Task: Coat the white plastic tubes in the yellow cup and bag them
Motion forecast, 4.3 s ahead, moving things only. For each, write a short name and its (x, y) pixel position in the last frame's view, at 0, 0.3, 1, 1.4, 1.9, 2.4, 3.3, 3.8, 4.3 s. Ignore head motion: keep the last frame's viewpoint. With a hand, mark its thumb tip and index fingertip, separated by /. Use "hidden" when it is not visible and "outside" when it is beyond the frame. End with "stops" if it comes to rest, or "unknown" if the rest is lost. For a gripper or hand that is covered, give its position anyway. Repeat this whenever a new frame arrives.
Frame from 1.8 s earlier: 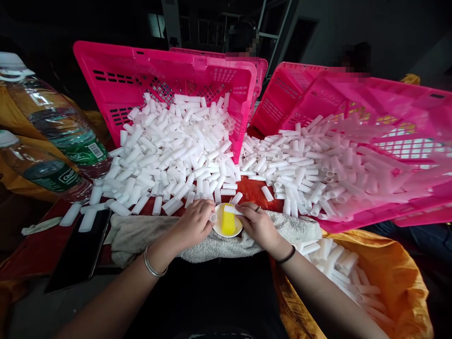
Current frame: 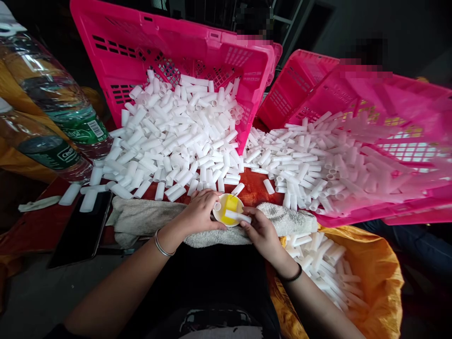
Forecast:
white plastic tube: (238, 217) (237, 217) (248, 210) (246, 220) (264, 252) hidden hidden hidden hidden
white plastic tube cap: (217, 206) (216, 206) (227, 207) (234, 221) (254, 253) hidden hidden hidden hidden
left hand: (225, 229)/(222, 201) (225, 230)/(223, 200) (225, 206)/(230, 199) (232, 223)/(232, 222) (257, 259)/(261, 261) (213, 223)/(216, 188) (224, 226)/(224, 186) (223, 225)/(223, 188) (223, 224)/(225, 190)
right hand: (243, 220)/(241, 213) (241, 220)/(241, 216) (255, 213)/(253, 209) (249, 216)/(245, 218) (270, 237)/(272, 258) (303, 245)/(306, 237) (241, 194)/(235, 197) (239, 194)/(234, 197) (254, 194)/(249, 196)

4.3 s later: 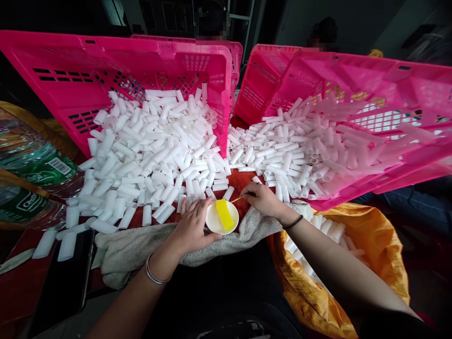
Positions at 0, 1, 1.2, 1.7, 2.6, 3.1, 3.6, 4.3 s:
white plastic tube cap: hidden hidden (172, 209) (183, 226) (207, 215) stops
left hand: (219, 234)/(214, 199) (171, 208)/(174, 209) (171, 213)/(171, 212) (183, 226)/(185, 208) (217, 238)/(210, 210) (222, 239)/(214, 205) stops
right hand: (244, 196)/(240, 199) (228, 199)/(224, 201) (221, 198)/(222, 200) (246, 172)/(244, 171) (233, 211)/(225, 207) (233, 209)/(228, 203) (235, 211)/(231, 212) (236, 212)/(236, 212)

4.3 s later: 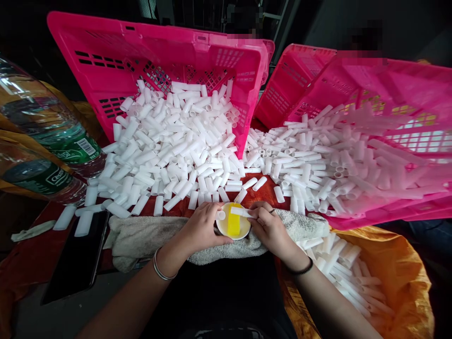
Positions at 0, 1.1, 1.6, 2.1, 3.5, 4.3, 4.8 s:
white plastic tube: (242, 213) (261, 224) (252, 237) hidden hidden hidden hidden
white plastic tube cap: (220, 216) (232, 223) (241, 236) hidden hidden hidden hidden
white plastic tube: hidden hidden hidden hidden (238, 213) (241, 214) (251, 217)
left hand: (229, 242)/(226, 208) (233, 227)/(234, 216) (240, 239)/(239, 233) (192, 215)/(193, 203) (231, 243)/(226, 213) (230, 242)/(225, 215) (223, 221)/(227, 214)
right hand: (249, 216)/(248, 216) (267, 229)/(264, 220) (255, 229)/(256, 234) unknown

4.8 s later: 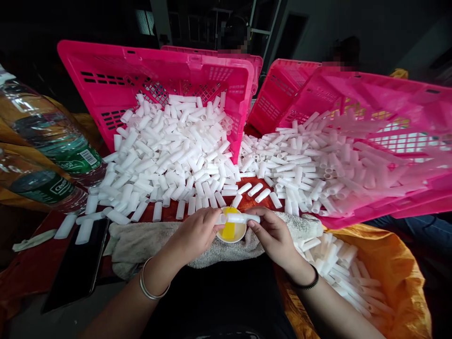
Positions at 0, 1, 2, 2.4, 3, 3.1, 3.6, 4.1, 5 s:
white plastic tube: (263, 195) (263, 195) (234, 221) (234, 221) (235, 222) (235, 222) (234, 223) (240, 219) (249, 247)
white plastic tube cap: hidden hidden (218, 219) (218, 219) (218, 220) (217, 221) (217, 220) (220, 218) (237, 253)
left hand: (219, 224)/(223, 217) (181, 207)/(178, 203) (226, 248)/(221, 215) (227, 245)/(223, 212) (226, 245)/(223, 212) (227, 245)/(223, 213) (227, 245)/(222, 212) (219, 222)/(222, 214) (243, 252)/(239, 265)
right hand: (249, 220)/(247, 214) (282, 203)/(275, 203) (243, 225)/(235, 217) (243, 227)/(236, 224) (242, 226)/(240, 222) (242, 227)/(240, 221) (243, 226)/(239, 221) (248, 218)/(245, 214) (246, 231)/(258, 248)

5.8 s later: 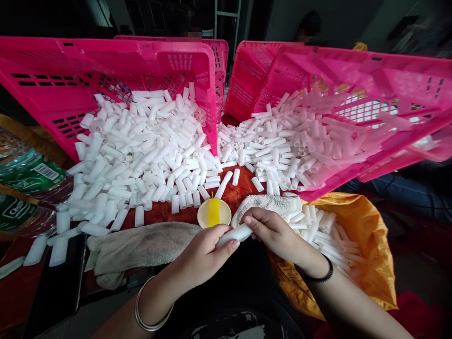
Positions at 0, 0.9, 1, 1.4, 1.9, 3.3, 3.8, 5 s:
grey-white towel: (184, 241) (184, 241) (184, 241) (192, 244) (195, 244) (201, 231) (200, 229) (199, 234)
white plastic tube cap: hidden (172, 205) (172, 205) (172, 205) (172, 205) (172, 205) (172, 205) (168, 224)
left hand: (238, 240)/(233, 243) (176, 204)/(170, 202) (176, 204)/(170, 201) (174, 206)/(171, 199) (176, 205)/(169, 197) (198, 229)/(209, 228) (203, 230)/(209, 226) (178, 229)/(185, 223)
right hand: (243, 217)/(246, 231) (313, 221)/(323, 215) (305, 220)/(313, 213) (277, 237)/(272, 231) (285, 215)/(285, 209) (283, 206)/(275, 206) (284, 198)/(278, 197) (236, 192)/(228, 182)

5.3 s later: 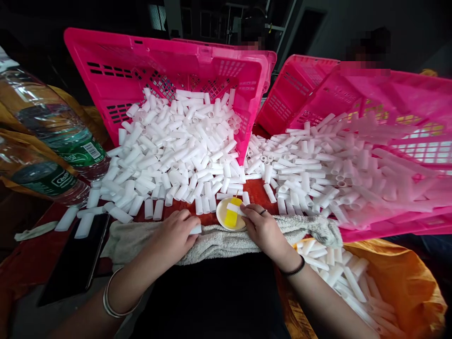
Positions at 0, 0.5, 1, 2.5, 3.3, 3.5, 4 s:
white plastic tube: (236, 209) (236, 213) (238, 215) (248, 225) hidden hidden hidden
white plastic tube cap: (194, 230) (213, 216) (221, 208) (239, 227) hidden hidden hidden
white plastic tube: hidden hidden hidden (271, 194) (271, 194) (272, 194) (256, 208)
left hand: (194, 231)/(198, 229) (217, 228)/(218, 214) (230, 232)/(228, 204) (237, 232)/(232, 222) (207, 195)/(206, 186) (203, 190)/(203, 185) (182, 216)/(193, 204)
right hand: (245, 215)/(236, 207) (243, 219)/(238, 216) (245, 219)/(243, 210) (252, 218)/(245, 224) (310, 228)/(311, 225) (278, 193)/(276, 196) (257, 211)/(257, 207)

